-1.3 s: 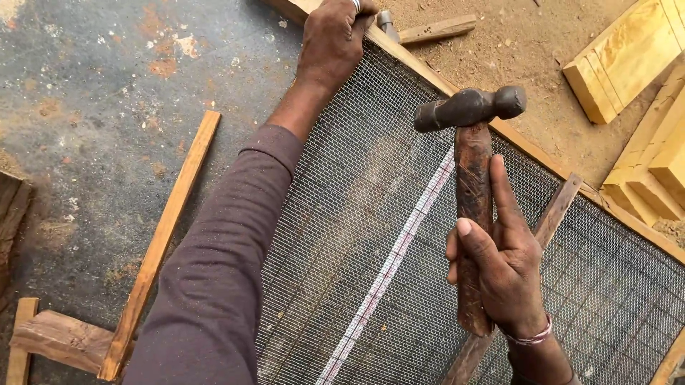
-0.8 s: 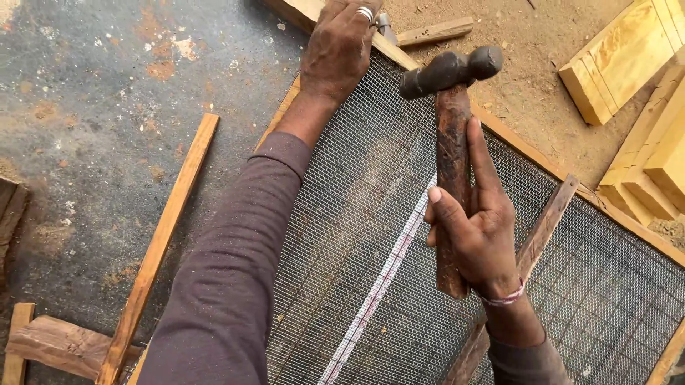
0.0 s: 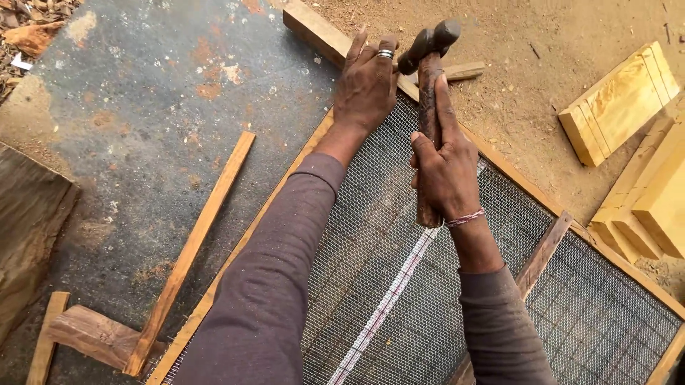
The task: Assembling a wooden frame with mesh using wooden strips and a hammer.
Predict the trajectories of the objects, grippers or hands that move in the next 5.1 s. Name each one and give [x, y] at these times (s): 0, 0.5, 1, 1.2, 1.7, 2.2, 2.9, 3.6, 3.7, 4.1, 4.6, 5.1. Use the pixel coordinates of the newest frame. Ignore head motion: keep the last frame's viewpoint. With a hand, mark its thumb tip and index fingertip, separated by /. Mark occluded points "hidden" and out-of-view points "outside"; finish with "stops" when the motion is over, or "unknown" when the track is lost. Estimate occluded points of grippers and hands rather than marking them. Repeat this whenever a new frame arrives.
ball-peen hammer with dark worn wooden handle: [429, 102] [432, 100] [442, 91] [438, 96] [503, 92] [491, 88] [472, 98] [421, 110] [438, 105] [457, 86] [410, 118] [440, 107]
left hand: [395, 68]/[395, 35] [395, 68]/[390, 35] [389, 69]/[388, 38] [388, 67]/[386, 39] [386, 50]/[383, 38] [386, 81]/[385, 61] [394, 120]/[380, 60] [391, 117]/[373, 64] [391, 116]/[373, 59] [389, 119]/[370, 65] stops
right hand: [418, 137]/[449, 77] [421, 141]/[452, 82] [430, 131]/[471, 69] [427, 130]/[462, 66] [474, 119]/[533, 77] [467, 114]/[519, 71] [454, 139]/[500, 77] [413, 142]/[444, 83] [428, 139]/[464, 77] [446, 124]/[487, 52] [404, 151]/[428, 95] [423, 142]/[459, 92]

